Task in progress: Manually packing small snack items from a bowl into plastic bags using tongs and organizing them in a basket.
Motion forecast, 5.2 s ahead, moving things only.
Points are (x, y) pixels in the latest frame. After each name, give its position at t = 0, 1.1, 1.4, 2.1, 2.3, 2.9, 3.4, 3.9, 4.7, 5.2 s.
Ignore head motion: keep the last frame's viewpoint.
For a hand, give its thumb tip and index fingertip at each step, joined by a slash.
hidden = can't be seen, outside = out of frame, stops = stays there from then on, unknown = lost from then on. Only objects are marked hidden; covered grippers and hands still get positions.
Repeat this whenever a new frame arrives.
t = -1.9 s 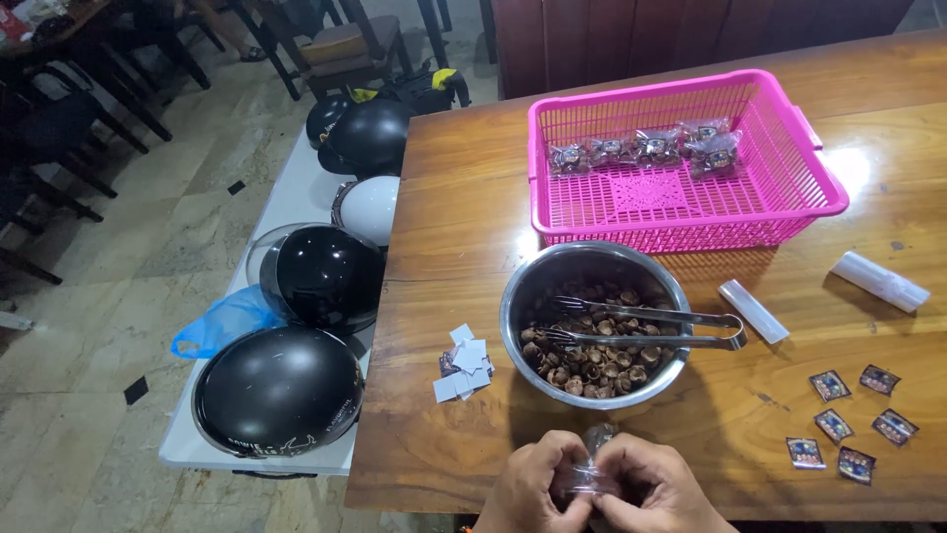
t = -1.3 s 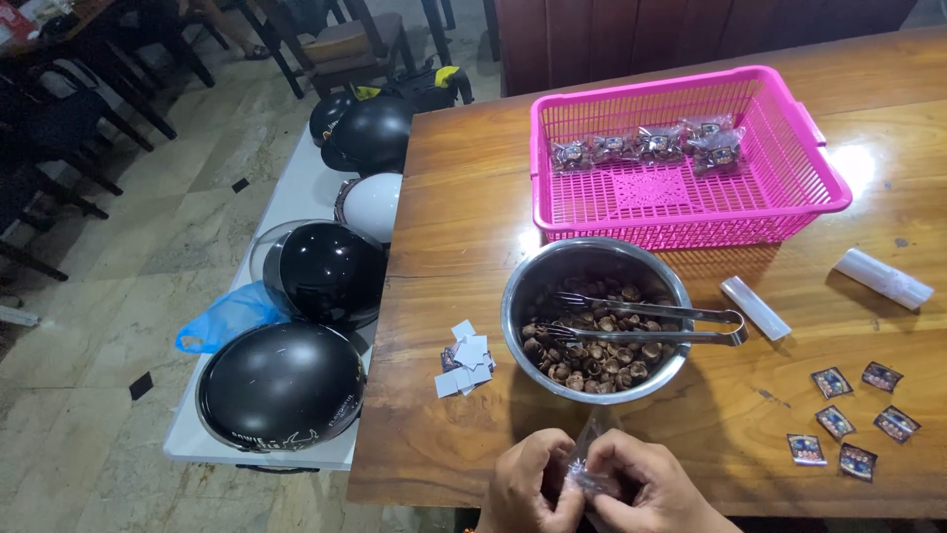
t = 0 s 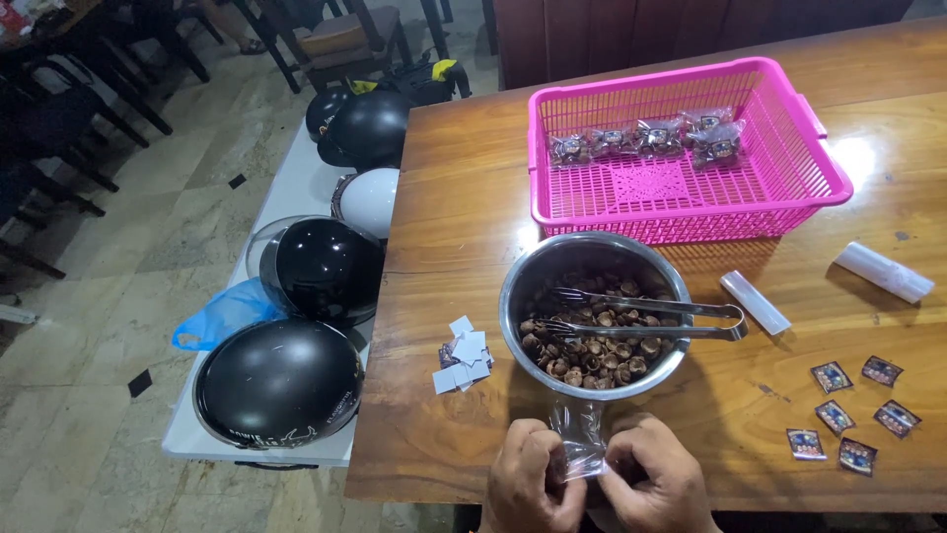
left hand: (568, 467)/(559, 456) (556, 458)/(562, 437) (559, 459)/(564, 439) (558, 465)/(554, 463) (562, 463)/(557, 467) (568, 457)/(560, 463) (566, 454)/(568, 445) (568, 460)/(569, 435) (564, 463)/(562, 450) (566, 464)/(562, 438)
right hand: (597, 455)/(610, 467) (602, 475)/(615, 464) (604, 453)/(615, 467) (598, 452)/(603, 448) (597, 453)/(600, 446) (591, 469)/(595, 451) (619, 448)/(625, 469) (620, 451)/(627, 476) (619, 449)/(620, 460) (615, 449)/(619, 463)

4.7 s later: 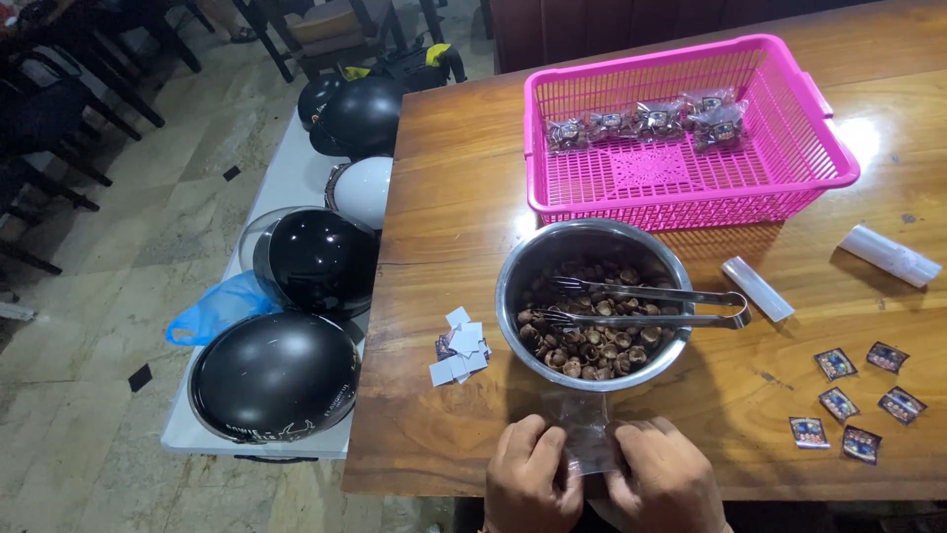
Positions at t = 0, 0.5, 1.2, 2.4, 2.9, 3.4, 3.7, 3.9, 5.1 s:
small clear plastic bag: (582, 431) (579, 429) (579, 428) (598, 499) outside outside outside outside outside
left hand: (561, 454)/(559, 441) (563, 455)/(559, 429) (563, 447)/(559, 431) (571, 515)/(593, 472) outside outside outside outside (588, 529)/(595, 520)
right hand: (617, 439)/(618, 450) (613, 440)/(616, 453) (611, 437)/(620, 459) (620, 528)/(620, 516) outside outside outside outside outside/(633, 532)

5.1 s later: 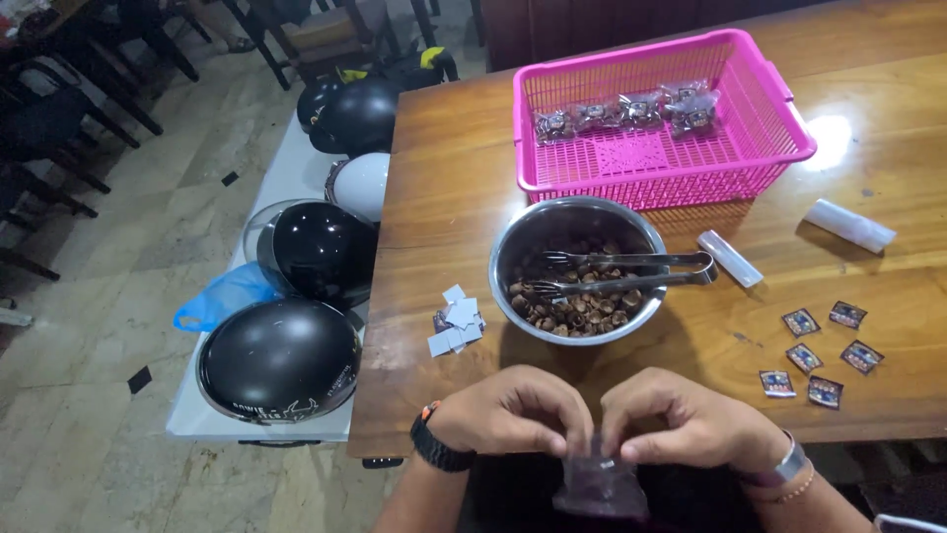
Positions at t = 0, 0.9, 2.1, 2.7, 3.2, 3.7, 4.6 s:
small clear plastic bag: (599, 481) (579, 470) (572, 413) (567, 414) (567, 417) (567, 411) (567, 407)
left hand: (569, 454)/(577, 451) outside/(614, 393) (577, 405)/(576, 387) (580, 429)/(576, 380) (586, 429)/(577, 380) (573, 414)/(570, 381) (584, 412)/(561, 384)
right hand: (620, 458)/(610, 460) (605, 470)/(617, 487) (593, 448)/(576, 445) (603, 450)/(558, 431) (613, 445)/(560, 427) (583, 447)/(560, 426) (632, 413)/(614, 402)

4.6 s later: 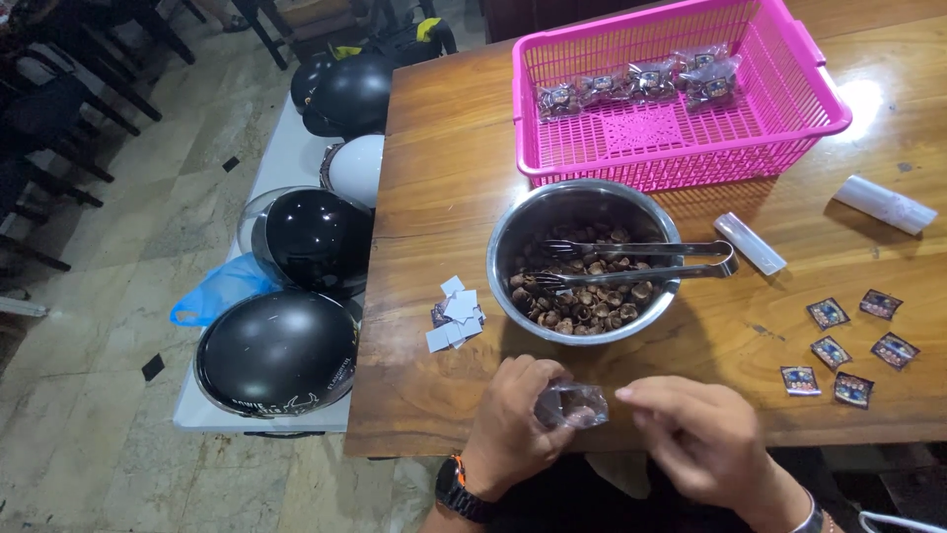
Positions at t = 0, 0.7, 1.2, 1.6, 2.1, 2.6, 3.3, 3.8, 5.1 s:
small clear plastic bag: (571, 406) (554, 391) (552, 394) (553, 393) (549, 395) (530, 385) (518, 373) (517, 374) (526, 378)
metal tongs: (636, 261) (636, 261) (632, 257) (596, 236) (599, 236) (649, 227) (681, 224) (663, 282) (640, 257)
left hand: (590, 410)/(565, 382) (580, 403)/(557, 367) (578, 407)/(554, 375) (577, 409)/(552, 374) (576, 408)/(551, 375) (559, 393)/(535, 362) (550, 382)/(525, 352) (549, 381)/(525, 348) (557, 388)/(532, 358)
right hand: (641, 413)/(621, 402) (667, 370)/(673, 346) (668, 276)/(688, 237) (603, 254)/(624, 200) (601, 252)/(637, 204) (662, 231)/(722, 189) (722, 205)/(768, 177) (711, 263)/(749, 215) (651, 264)/(698, 218)

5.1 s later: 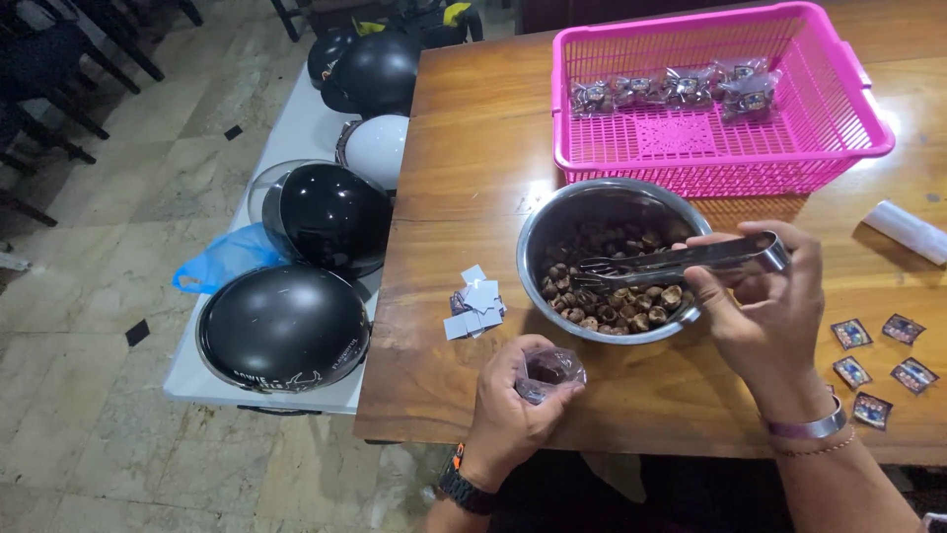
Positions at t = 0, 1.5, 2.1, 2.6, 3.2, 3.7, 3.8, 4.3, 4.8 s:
metal tongs: (678, 264) (671, 337) (656, 347) (653, 347) (660, 349) (682, 339) (690, 336) (754, 299) (722, 241)
right hand: (689, 272)/(745, 230) (719, 349)/(759, 292) (689, 361)/(730, 306) (683, 364)/(723, 308) (701, 364)/(736, 303) (726, 356)/(762, 279) (738, 352)/(771, 275) (845, 298)/(874, 232) (731, 255)/(799, 215)

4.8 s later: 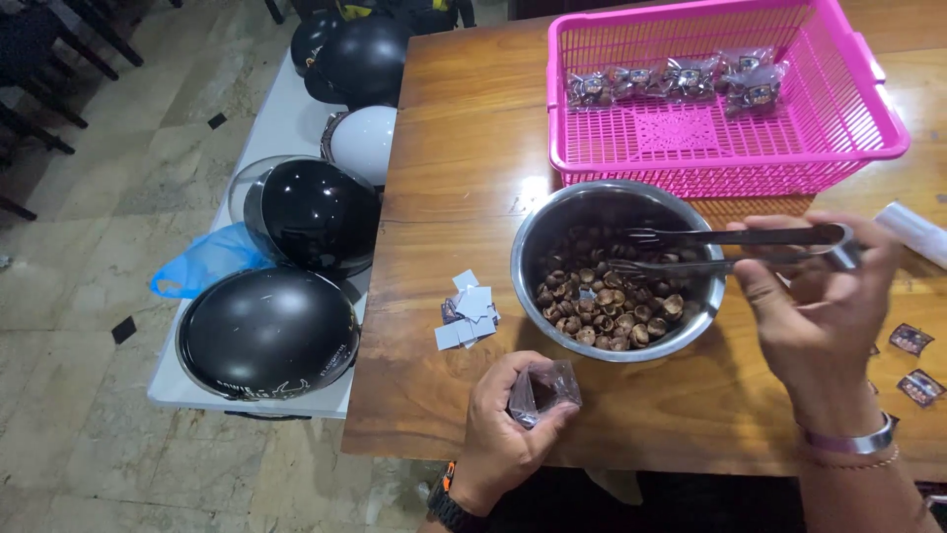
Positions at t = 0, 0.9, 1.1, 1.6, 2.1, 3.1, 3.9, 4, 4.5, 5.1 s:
metal tongs: (732, 250) (736, 249) (740, 255) (691, 331) (741, 270) (753, 277) (746, 295) (733, 310) (698, 339) (691, 282)
right hand: (741, 265)/(818, 226) (786, 236)/(846, 218) (804, 241)/(852, 223) (759, 332)/(784, 271) (784, 270)/(856, 245) (794, 267)/(874, 250) (817, 294)/(868, 255) (803, 310)/(848, 265) (770, 342)/(803, 284) (699, 285)/(771, 257)

